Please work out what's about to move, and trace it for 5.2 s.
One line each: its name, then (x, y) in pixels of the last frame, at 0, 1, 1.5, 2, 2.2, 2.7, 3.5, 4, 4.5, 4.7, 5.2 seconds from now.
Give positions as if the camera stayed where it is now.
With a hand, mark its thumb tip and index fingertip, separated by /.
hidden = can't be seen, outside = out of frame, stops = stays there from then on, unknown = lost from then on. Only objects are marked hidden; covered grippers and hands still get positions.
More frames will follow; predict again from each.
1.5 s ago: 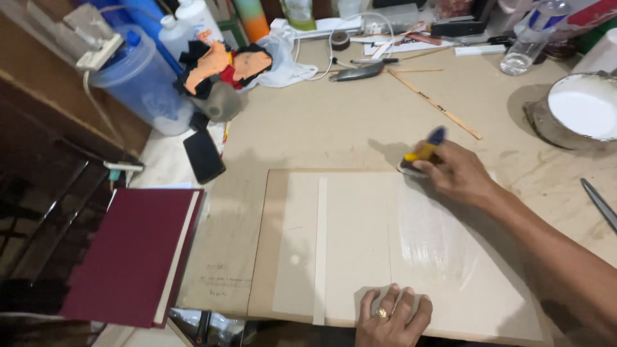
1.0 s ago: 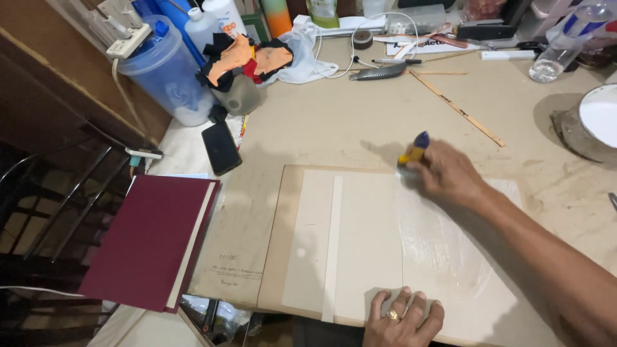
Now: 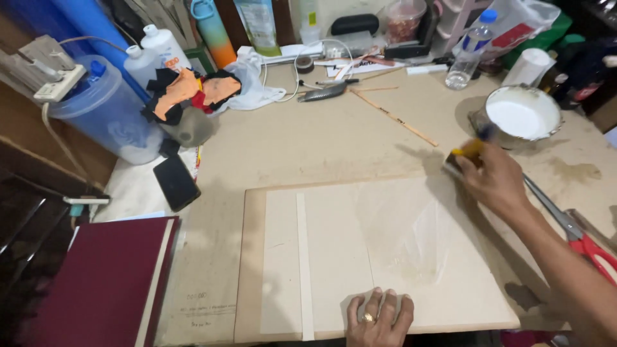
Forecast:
paintbrush with yellow and blue handle: (469, 150) (399, 267) (406, 311) (395, 316) (429, 257) (483, 275) (470, 226) (472, 214) (509, 303) (473, 184) (543, 306)
left hand: (400, 294)/(405, 298) outside/(395, 297) (346, 216)/(362, 213) (342, 221)/(362, 215) (344, 219)/(363, 212) (364, 226)/(364, 215) (382, 258)/(367, 211) stops
right hand: (455, 166)/(456, 162) (403, 278)/(391, 263) (412, 310)/(393, 304) (405, 320)/(391, 320) (425, 279)/(412, 270) (460, 300)/(448, 290) (466, 253)/(451, 238) (456, 224)/(446, 221) (491, 300)/(477, 304) (459, 193)/(453, 198) (521, 307)/(507, 317)

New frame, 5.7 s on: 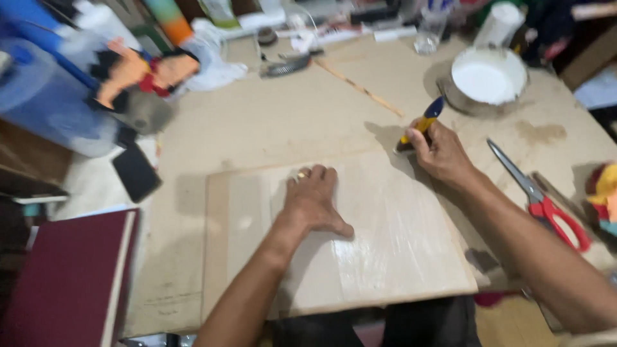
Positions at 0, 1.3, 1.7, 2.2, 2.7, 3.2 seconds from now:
paintbrush with yellow and blue handle: (421, 126) (394, 279) (435, 189) (472, 267) (422, 276) (381, 232)
left hand: (353, 237)/(331, 185) (346, 239)/(330, 182) (347, 241)/(332, 191) (349, 241)/(330, 190) (350, 243)/(333, 185) (349, 246)/(326, 200)
right hand: (410, 136)/(410, 134) (378, 294)/(375, 281) (428, 197)/(415, 198) (471, 267)/(456, 266) (424, 278)/(407, 269) (377, 207)/(381, 202)

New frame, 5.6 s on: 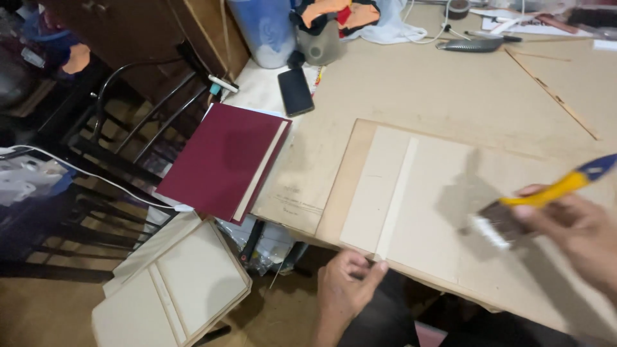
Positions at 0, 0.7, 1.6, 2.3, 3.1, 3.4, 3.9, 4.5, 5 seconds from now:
paintbrush with yellow and blue handle: (545, 197) (428, 113) (550, 125) (578, 253) (452, 205) (480, 131) (493, 118) outside outside
narrow cardboard spine strip: (397, 198) (395, 192) (358, 185) (438, 225) (436, 210) (435, 213) (437, 219) (444, 216) (381, 174)
left hand: (385, 261)/(371, 265) (384, 249)/(387, 265) (350, 246)/(347, 248) (460, 138)/(457, 143) (441, 262)/(427, 252) (441, 264)/(425, 257) (439, 254)/(427, 254) (421, 247)/(429, 231) (370, 196)/(357, 193)
right hand: (523, 210)/(521, 193) (424, 125)/(422, 115) (521, 136)/(522, 126) (571, 266)/(551, 245) (453, 213)/(449, 206) (469, 148)/(481, 135) (485, 131)/(487, 122) outside outside

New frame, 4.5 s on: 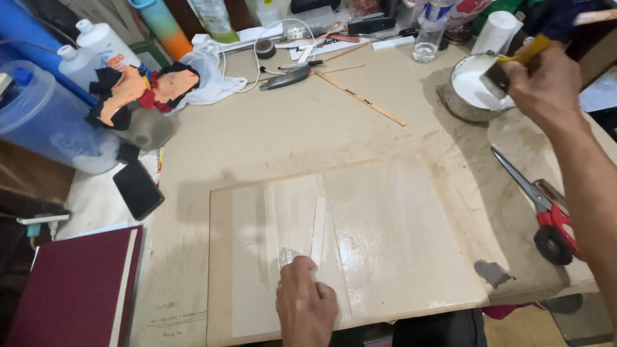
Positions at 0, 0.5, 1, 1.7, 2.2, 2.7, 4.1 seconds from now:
paintbrush with yellow and blue handle: (525, 54) (524, 48) (555, 74) (241, 224) (242, 269) (277, 273) (309, 154)
narrow cardboard spine strip: (317, 251) (244, 241) (202, 257) (138, 282) stops
left hand: (313, 289)/(313, 270) (242, 270)/(231, 270) (182, 290)/(169, 269) (268, 328)/(267, 325) (294, 319)/(298, 332) (304, 316)/(306, 322) (278, 319)/(288, 316)
right hand: (506, 63)/(514, 62) (508, 55)/(525, 49) (524, 91)/(538, 94) (246, 233)/(241, 227) (239, 278)/(239, 281) (271, 279)/(266, 270) (305, 173)/(301, 161)

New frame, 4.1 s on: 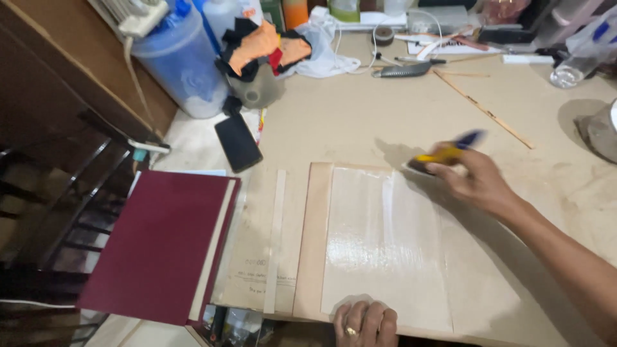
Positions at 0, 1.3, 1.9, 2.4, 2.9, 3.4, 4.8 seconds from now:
paintbrush with yellow and blue handle: (443, 154) (414, 164) (350, 179) (353, 266) (357, 315) (369, 252) (431, 231)
left hand: (379, 314)/(390, 314) (391, 306)/(402, 304) (384, 308)/(397, 308) (314, 257)/(331, 241) (330, 205)/(344, 215) (332, 205)/(348, 219) (345, 227)/(346, 224)
right hand: (432, 172)/(430, 158) (413, 182)/(412, 174) (355, 187)/(348, 177) (349, 276)/(345, 264) (357, 324)/(355, 326) (365, 275)/(354, 269) (408, 254)/(399, 251)

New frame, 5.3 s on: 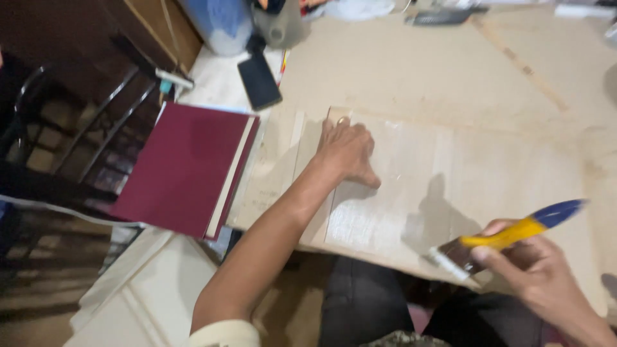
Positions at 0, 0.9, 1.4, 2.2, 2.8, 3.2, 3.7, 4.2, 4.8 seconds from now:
paintbrush with yellow and blue handle: (507, 236) (503, 262) (493, 231) (503, 311) (457, 115) (434, 150) outside outside outside
left hand: (371, 185)/(360, 167) (369, 186)/(367, 156) (368, 187)/(366, 156) (369, 186)/(367, 155) (380, 191)/(372, 152) (378, 187)/(375, 152) (377, 191)/(372, 149) (380, 195)/(369, 153) (469, 205)/(485, 180)
right hand: (477, 254)/(477, 241) (480, 269)/(467, 263) (454, 244)/(452, 230) (489, 320)/(476, 297) (443, 135)/(444, 126) (430, 161)/(437, 170) (615, 187)/(606, 179) outside outside

